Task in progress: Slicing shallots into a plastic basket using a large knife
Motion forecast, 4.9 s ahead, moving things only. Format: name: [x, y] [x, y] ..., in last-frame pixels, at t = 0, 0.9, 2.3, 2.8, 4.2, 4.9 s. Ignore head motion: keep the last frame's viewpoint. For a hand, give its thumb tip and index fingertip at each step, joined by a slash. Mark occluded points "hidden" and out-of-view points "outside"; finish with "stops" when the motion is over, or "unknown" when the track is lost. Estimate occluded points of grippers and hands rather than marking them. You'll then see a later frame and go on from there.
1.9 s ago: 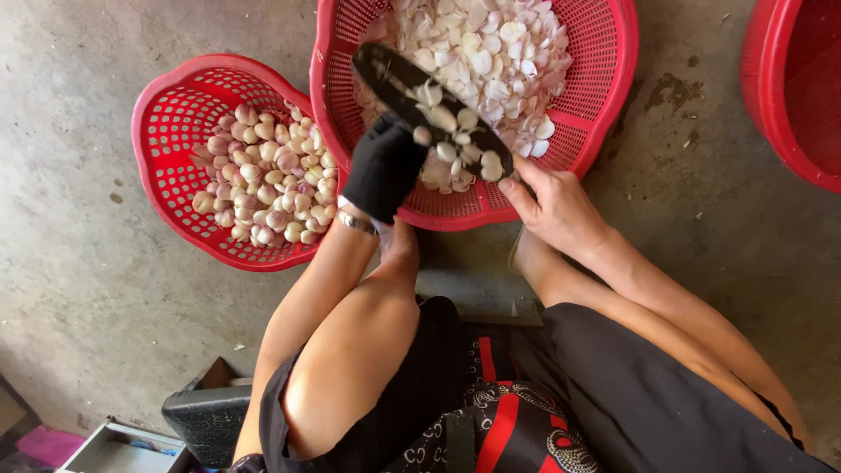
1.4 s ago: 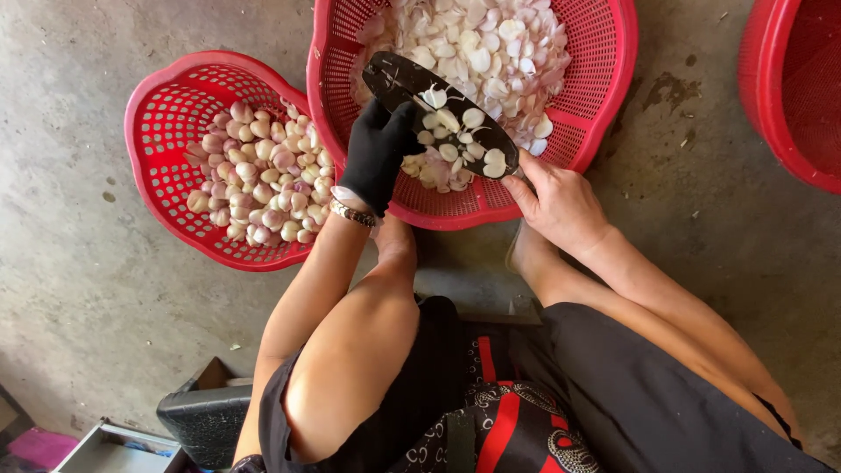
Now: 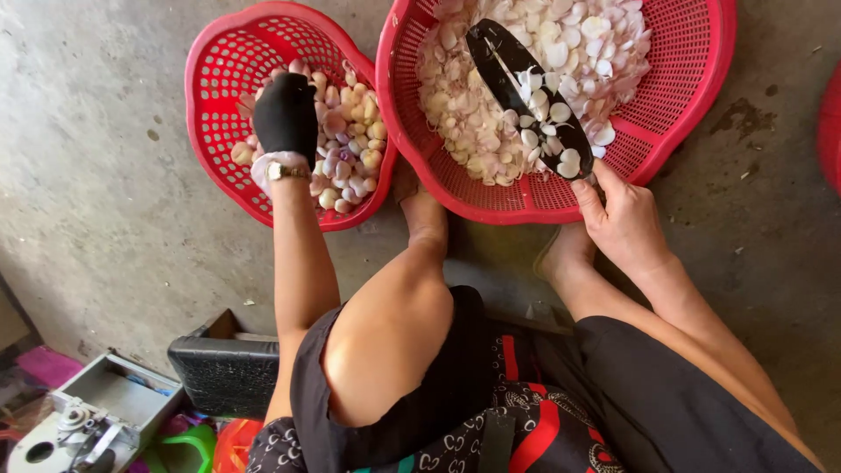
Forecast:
large black slicing knife: [528, 99] [463, 107] [517, 81] [494, 108] [511, 101] [492, 102]
peeled shallot: hidden hidden [506, 128] hidden [482, 113] hidden
left hand: [321, 87]/[312, 86] [433, 113]/[430, 90] [485, 132]/[490, 111] [456, 103]/[468, 97] [489, 126]/[500, 101] [480, 119]/[477, 91]
right hand: [578, 187]/[584, 168] [541, 187]/[537, 142] [559, 178]/[565, 134] [553, 186]/[560, 141] [563, 193]/[570, 154] [552, 191]/[565, 143]

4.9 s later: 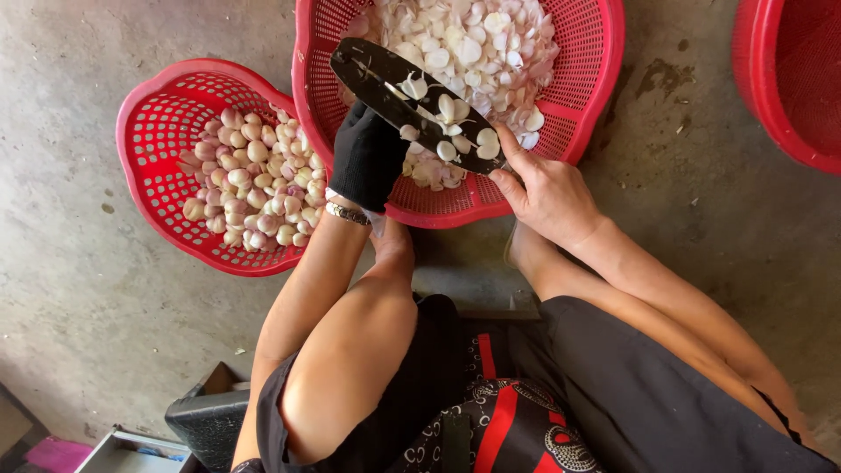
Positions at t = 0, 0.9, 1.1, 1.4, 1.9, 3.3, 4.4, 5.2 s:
large black slicing knife: [418, 105] [425, 87] [423, 72] [423, 110] [426, 85] [428, 102] [453, 96] [404, 119]
left hand: [412, 124]/[405, 98] [418, 111]/[412, 94] [427, 118]/[427, 108] [399, 106]/[397, 86] [415, 112]/[401, 81] [381, 83]/[386, 74] [327, 106]/[308, 82] [327, 119]/[316, 111]
right hand: [497, 177]/[499, 127] [497, 164]/[502, 117] [495, 150]/[498, 106] [495, 167]/[496, 125] [496, 160]/[505, 117] [496, 167]/[506, 121] [518, 164]/[524, 119] [491, 178]/[485, 131]

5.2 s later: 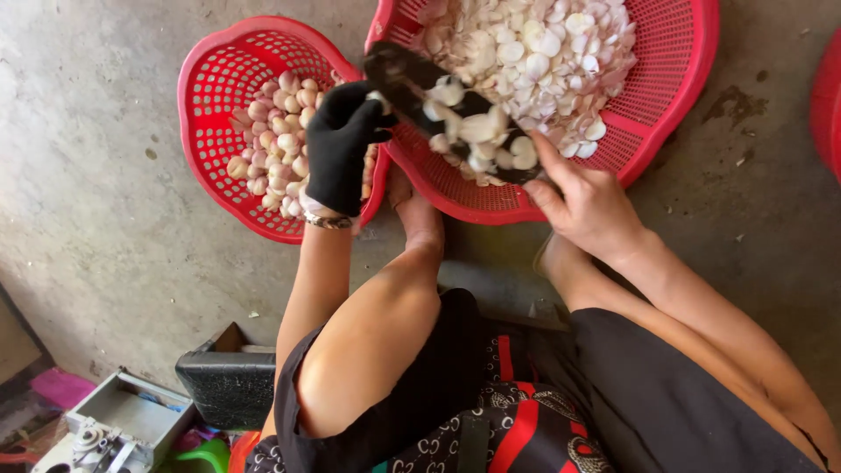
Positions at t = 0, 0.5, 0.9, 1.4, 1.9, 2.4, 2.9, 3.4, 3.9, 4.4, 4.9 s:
large black slicing knife: [453, 112] [453, 109] [477, 79] [482, 89] [479, 102] [482, 107] [504, 88] [463, 109] [459, 109] [474, 86] [479, 97]
peeled shallot: hidden hidden hidden hidden hidden hidden hidden [401, 99] [430, 105] [457, 111] hidden
left hand: [377, 102]/[366, 92] [445, 122]/[441, 95] [470, 113]/[456, 119] [459, 105]/[435, 51] [436, 71]/[444, 67] [441, 73]/[451, 69] [332, 123]/[326, 111] [401, 105]/[389, 86] [443, 127]/[446, 100] [455, 122]/[457, 115] [456, 109]/[434, 61]
right hand: [533, 182]/[534, 134] [531, 181]/[537, 133] [539, 170]/[547, 126] [542, 168]/[560, 122] [541, 173]/[559, 126] [545, 177]/[561, 130] [557, 172]/[571, 128] [534, 182]/[536, 141] [531, 186]/[532, 144] [535, 170]/[542, 124] [541, 172]/[557, 124]

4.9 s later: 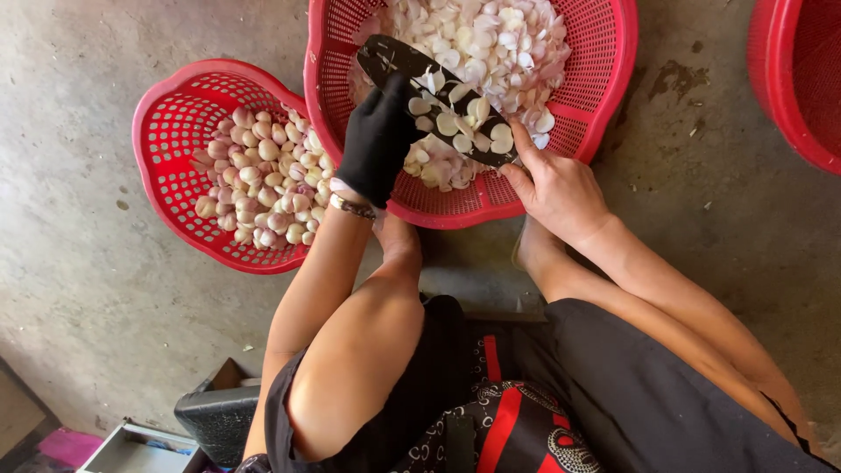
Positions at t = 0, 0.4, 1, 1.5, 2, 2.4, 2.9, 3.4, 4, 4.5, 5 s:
large black slicing knife: [438, 100] [439, 108] [477, 81] [447, 103] [416, 104] [434, 99] [440, 105] [442, 109] [453, 101] stops
left hand: [417, 114]/[389, 69] [398, 91]/[407, 81] [315, 126]/[310, 118] [304, 120]/[291, 111] [397, 116]/[400, 116] [404, 109]/[381, 79] [390, 82]/[396, 69] [391, 86]/[399, 76] [305, 118]/[293, 107] [296, 110]/[285, 106] [283, 112]/[278, 108]
right hand: [508, 166]/[517, 117] [509, 169]/[519, 121] [531, 161]/[539, 119] [516, 172]/[517, 128] [498, 178]/[496, 130] [506, 169]/[517, 119] [511, 170]/[523, 120] [514, 171]/[521, 122] [517, 169]/[528, 125] [521, 168]/[531, 126] [522, 175]/[526, 128]

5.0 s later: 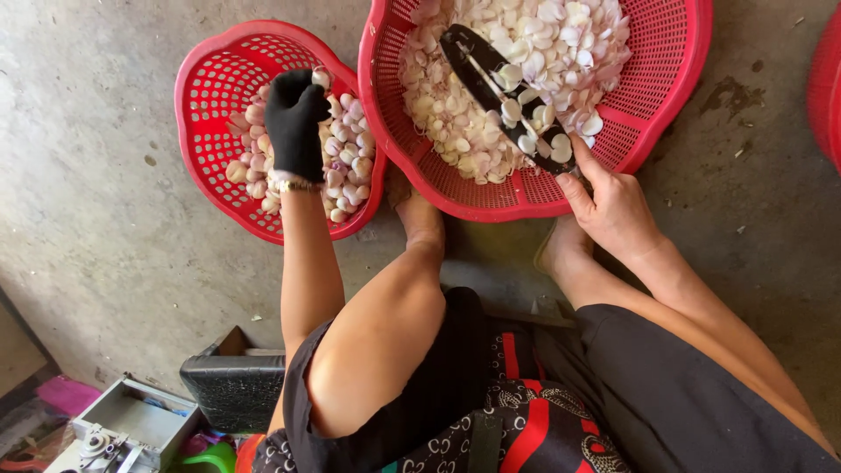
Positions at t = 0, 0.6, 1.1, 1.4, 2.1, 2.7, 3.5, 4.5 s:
large black slicing knife: [507, 99] [484, 96] [492, 90] [555, 71] [586, 68] [510, 93] [547, 84] [507, 90]
peeled shallot: [319, 79] hidden hidden hidden hidden hidden [497, 86] hidden
left hand: [324, 84]/[318, 80] [441, 109]/[438, 87] [460, 117]/[451, 62] [435, 75]/[447, 53] [497, 13]/[494, 2] [499, 126]/[504, 90] [476, 95]/[489, 76] [467, 80]/[475, 62]
right hand: [561, 178]/[572, 132] [549, 182]/[559, 130] [556, 176]/[575, 124] [589, 172]/[604, 124] [640, 180]/[652, 129] [578, 181]/[594, 129] [585, 169]/[603, 125] [577, 172]/[592, 122]

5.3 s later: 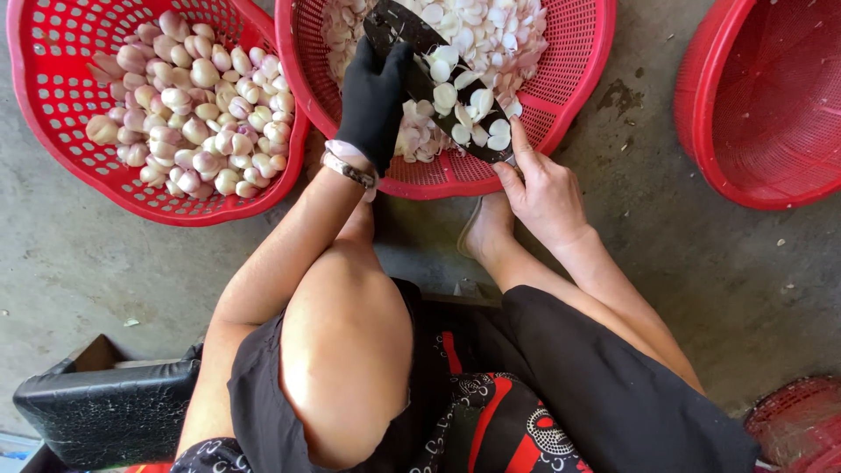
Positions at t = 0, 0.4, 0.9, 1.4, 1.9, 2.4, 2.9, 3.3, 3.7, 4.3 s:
large black slicing knife: [439, 79] [448, 79] [460, 69] [406, 68] [411, 82] [428, 68] [439, 59] [434, 70] [433, 77] [431, 84]
peeled shallot: hidden hidden hidden [347, 77] [380, 84] [406, 89] hidden hidden hidden hidden
left hand: [401, 49]/[396, 31] [403, 52]/[395, 33] [222, 52]/[208, 38] [332, 87]/[332, 48] [384, 111]/[393, 67] [386, 67]/[397, 54] [404, 72]/[398, 42] [399, 44]/[397, 32] [384, 30]/[381, 6] [384, 31]/[390, 20]
right hand: [501, 163]/[517, 116] [507, 165]/[520, 120] [509, 164]/[525, 123] [477, 171]/[478, 127] [479, 176]/[486, 129] [487, 165]/[498, 120] [490, 161]/[503, 117] [486, 160]/[504, 116] [483, 166]/[501, 121] [483, 167]/[500, 120]

